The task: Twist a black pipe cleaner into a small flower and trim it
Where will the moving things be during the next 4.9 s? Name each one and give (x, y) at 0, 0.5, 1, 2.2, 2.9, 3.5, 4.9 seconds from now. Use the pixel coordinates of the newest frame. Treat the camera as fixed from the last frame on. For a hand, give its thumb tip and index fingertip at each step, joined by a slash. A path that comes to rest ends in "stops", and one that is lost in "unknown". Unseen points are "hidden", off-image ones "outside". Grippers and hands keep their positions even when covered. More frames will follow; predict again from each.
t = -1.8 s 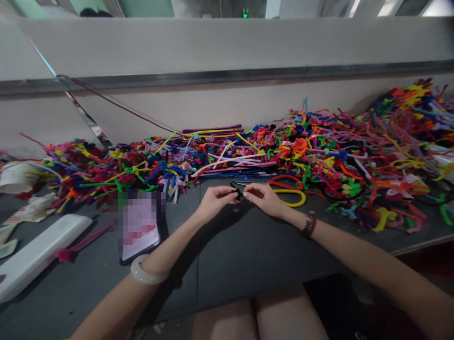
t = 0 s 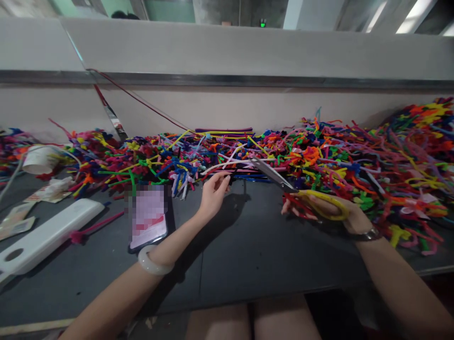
scissors with yellow and red handles: (298, 195) (291, 207) (290, 207) (295, 191) (288, 203) (288, 203) (294, 176)
left hand: (230, 178)/(232, 175) (232, 180)/(236, 179) (235, 182)/(238, 182) (234, 181)/(236, 181) (237, 184)/(235, 181) stops
right hand: (304, 202)/(290, 210) (292, 216)/(301, 220) (290, 216)/(302, 219) (298, 201)/(295, 205) (290, 215)/(298, 214) (289, 215)/(295, 213) (287, 186)/(293, 182)

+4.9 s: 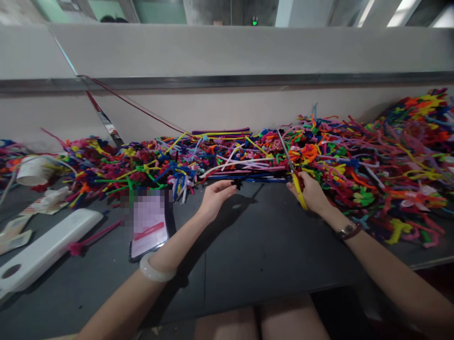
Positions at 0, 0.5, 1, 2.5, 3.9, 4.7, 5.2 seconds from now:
scissors with yellow and red handles: (294, 175) (288, 178) (285, 180) hidden (287, 206) stops

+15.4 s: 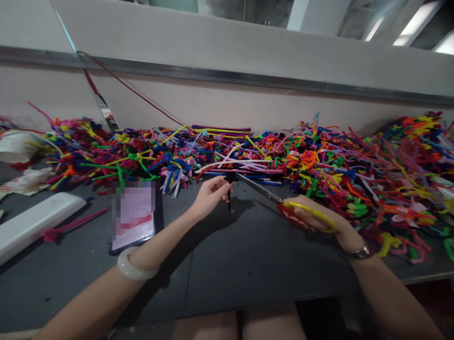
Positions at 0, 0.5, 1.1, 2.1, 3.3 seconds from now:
scissors with yellow and red handles: (284, 203) (291, 185) (284, 210) (285, 199) (286, 198)
right hand: (292, 210)/(294, 219) (301, 194)/(280, 202) (298, 222)/(290, 225) (300, 215)/(284, 213) (300, 215)/(284, 211)

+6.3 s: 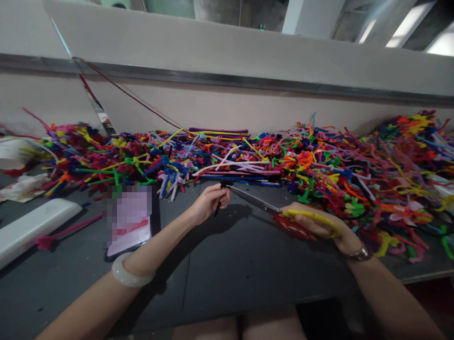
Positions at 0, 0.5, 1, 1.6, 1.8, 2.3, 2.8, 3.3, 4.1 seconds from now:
scissors with yellow and red handles: (282, 213) (283, 210) (281, 210) (280, 211) (279, 211) (280, 210) (282, 196) (269, 201) (270, 194)
left hand: (228, 191)/(225, 197) (228, 186)/(230, 194) (223, 183)/(226, 190) (227, 185)/(225, 197) (226, 184)/(224, 197) (227, 186)/(225, 198) (226, 186)/(226, 194) (231, 194)/(237, 191) (229, 197)/(234, 194)

